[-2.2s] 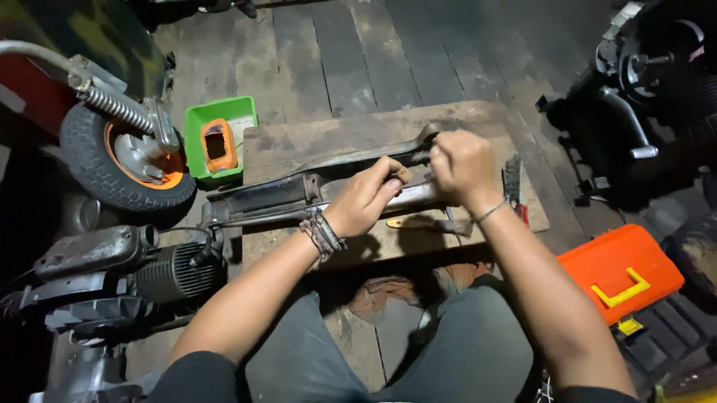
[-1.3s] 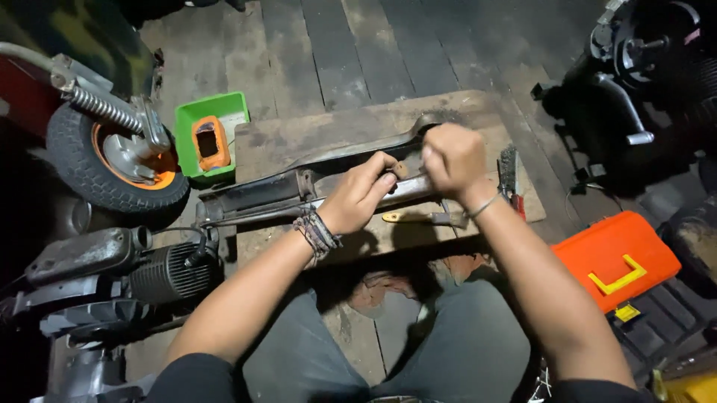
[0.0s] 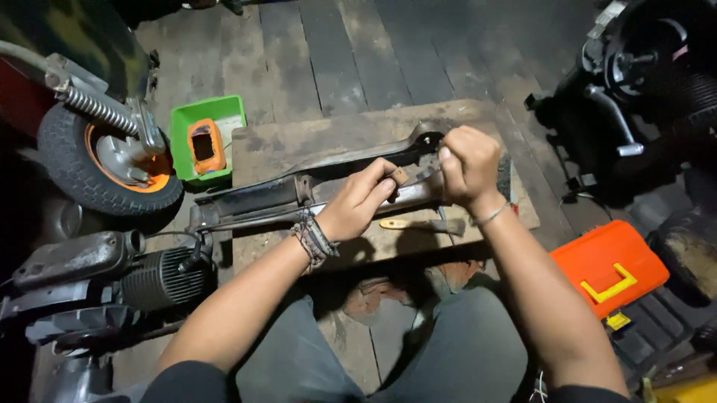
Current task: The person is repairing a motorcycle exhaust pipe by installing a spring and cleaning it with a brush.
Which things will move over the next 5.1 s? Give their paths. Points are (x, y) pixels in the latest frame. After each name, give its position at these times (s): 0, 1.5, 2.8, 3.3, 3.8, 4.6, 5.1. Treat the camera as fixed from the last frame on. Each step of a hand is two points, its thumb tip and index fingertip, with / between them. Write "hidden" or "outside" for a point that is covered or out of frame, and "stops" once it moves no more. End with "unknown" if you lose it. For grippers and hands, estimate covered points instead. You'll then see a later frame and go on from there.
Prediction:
right hand: (444, 150)/(446, 162) (439, 151)/(437, 160) (418, 164)/(422, 169) (425, 158)/(427, 166) (432, 145)/(434, 151) (413, 165)/(423, 176) (434, 153)/(433, 162)

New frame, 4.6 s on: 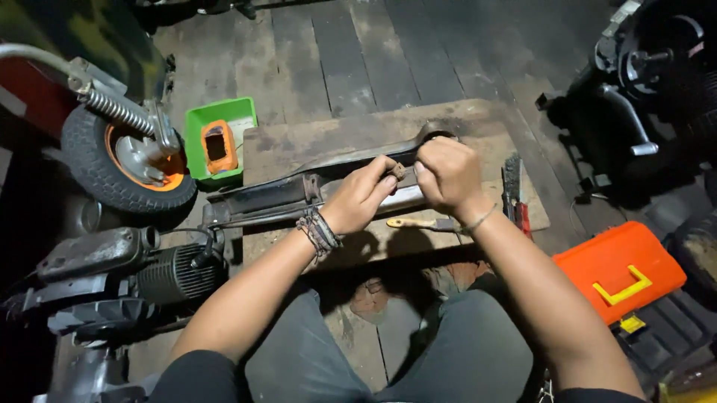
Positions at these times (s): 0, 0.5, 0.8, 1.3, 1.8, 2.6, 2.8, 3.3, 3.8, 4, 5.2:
yellow-handled paintbrush: (428, 224) (428, 224) (428, 224) (428, 224) (428, 224) (428, 224) (428, 224) (428, 224) (428, 224) (423, 226) (401, 237)
small rusty metal bracket: (397, 171) (398, 171) (396, 171) (399, 173) (400, 172) (389, 165) (386, 163) (377, 152) (376, 176) (375, 169) (367, 170)
left hand: (393, 177)/(397, 177) (393, 175)/(400, 175) (390, 176)/(398, 177) (393, 174)/(403, 179) (396, 176)/(402, 177) (385, 176)/(384, 160) (382, 173)/(380, 161) (374, 158)/(381, 157) (372, 180)/(371, 180) (370, 174)/(370, 176) (364, 175)/(364, 174)
right hand: (416, 163)/(426, 174) (437, 152)/(436, 161) (444, 144)/(444, 159) (430, 148)/(435, 159) (426, 160)/(427, 171) (453, 133)/(446, 147) (454, 129)/(445, 139) (443, 131)/(437, 139) (404, 208)/(416, 205) (392, 216)/(396, 213) (420, 224)/(423, 222)

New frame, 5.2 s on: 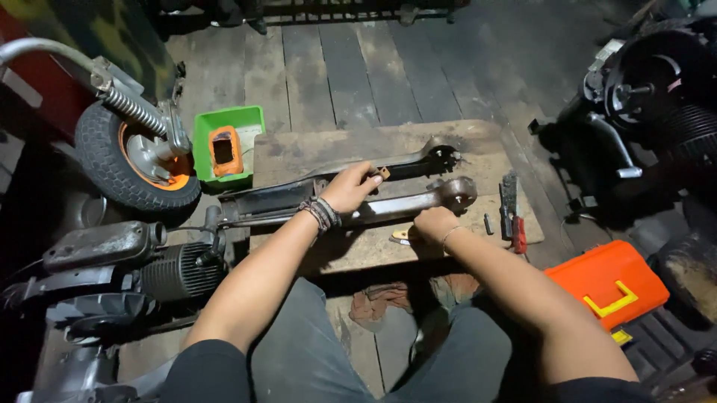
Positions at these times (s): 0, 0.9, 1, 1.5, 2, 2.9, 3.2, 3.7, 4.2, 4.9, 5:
yellow-handled paintbrush: (414, 236) (493, 142) (498, 141) (495, 149) (495, 184) (483, 186) (462, 198) (473, 195) (493, 203) (504, 200) (483, 181)
small rusty metal bracket: (382, 174) (374, 173) (379, 172) (382, 173) (384, 181) (374, 157) (377, 158) (378, 161) (382, 168) stops
left hand: (379, 178)/(379, 178) (374, 179)/(374, 177) (378, 177)/(377, 176) (379, 181)/(381, 178) (385, 184)/(391, 183) (368, 163)/(376, 162) (371, 163)/(381, 161) (373, 163)/(382, 163) (381, 170)/(389, 168) stops
right hand: (425, 231)/(427, 230) (454, 148)/(466, 143) (448, 153)/(457, 146) (440, 156)/(445, 143) (413, 184)/(417, 174) (418, 179)/(416, 170) (410, 186)/(408, 170) (419, 183)/(414, 170) (404, 196)/(398, 184) (404, 197)/(401, 184) (415, 180)/(415, 172)

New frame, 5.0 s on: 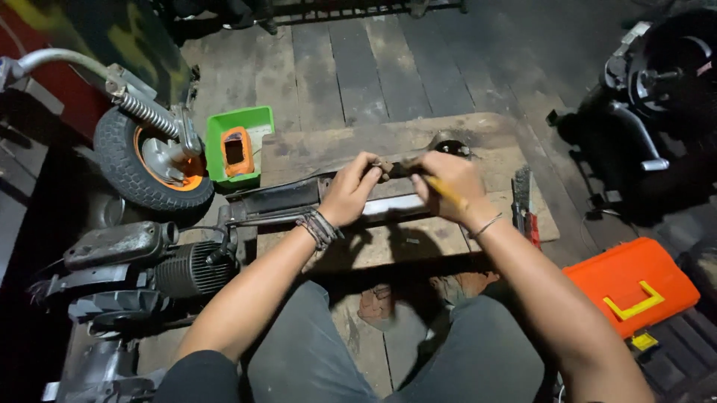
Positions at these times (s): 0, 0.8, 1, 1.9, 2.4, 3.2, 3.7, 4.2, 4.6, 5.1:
yellow-handled paintbrush: (431, 182) (449, 180) (424, 214) (452, 195) (425, 221) (452, 197) (472, 179) (471, 174) (488, 174) (454, 165)
small rusty metal bracket: (383, 166) (384, 165) (380, 163) (386, 167) (382, 166) (391, 171) (394, 175) (393, 180) (399, 185) (409, 194)
left hand: (378, 170)/(383, 167) (377, 167)/(386, 168) (374, 166)/(383, 165) (380, 169)/(389, 169) (377, 166)/(390, 166) (389, 175)/(395, 175) (392, 180)/(399, 177) (393, 184)/(393, 171) (398, 187)/(395, 180) (400, 189)/(393, 194)
right hand: (413, 177)/(414, 169) (427, 168)/(422, 162) (400, 193)/(396, 180) (424, 175)/(419, 161) (397, 197)/(394, 180) (408, 180)/(406, 172) (432, 160)/(430, 153) (435, 157)/(432, 146) (430, 161)/(425, 160) (426, 166)/(432, 166)

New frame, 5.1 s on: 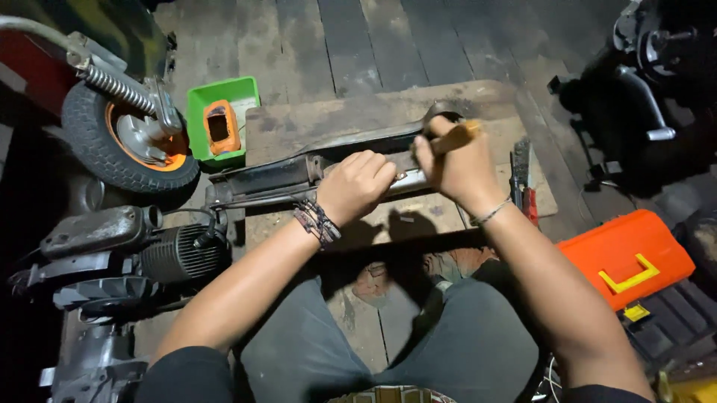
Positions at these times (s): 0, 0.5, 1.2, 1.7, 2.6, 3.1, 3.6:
yellow-handled paintbrush: (448, 142) (449, 129) (456, 124) (458, 128) (454, 145) (448, 147) (441, 155)
small rusty metal bracket: (400, 175) (404, 179) (408, 174) (403, 172) (391, 163) (391, 167) (375, 164)
left hand: (391, 170)/(383, 175) (396, 177)/(388, 183) (405, 180)/(393, 183) (401, 175)/(392, 177) (387, 169)/(381, 159) (391, 172)/(382, 164) (369, 162)/(372, 154)
right hand: (419, 144)/(425, 144) (414, 157)/(412, 158) (418, 154)/(418, 162) (414, 146)/(414, 149) (405, 154)/(404, 158) (403, 161)/(400, 165) (395, 186)/(395, 185)

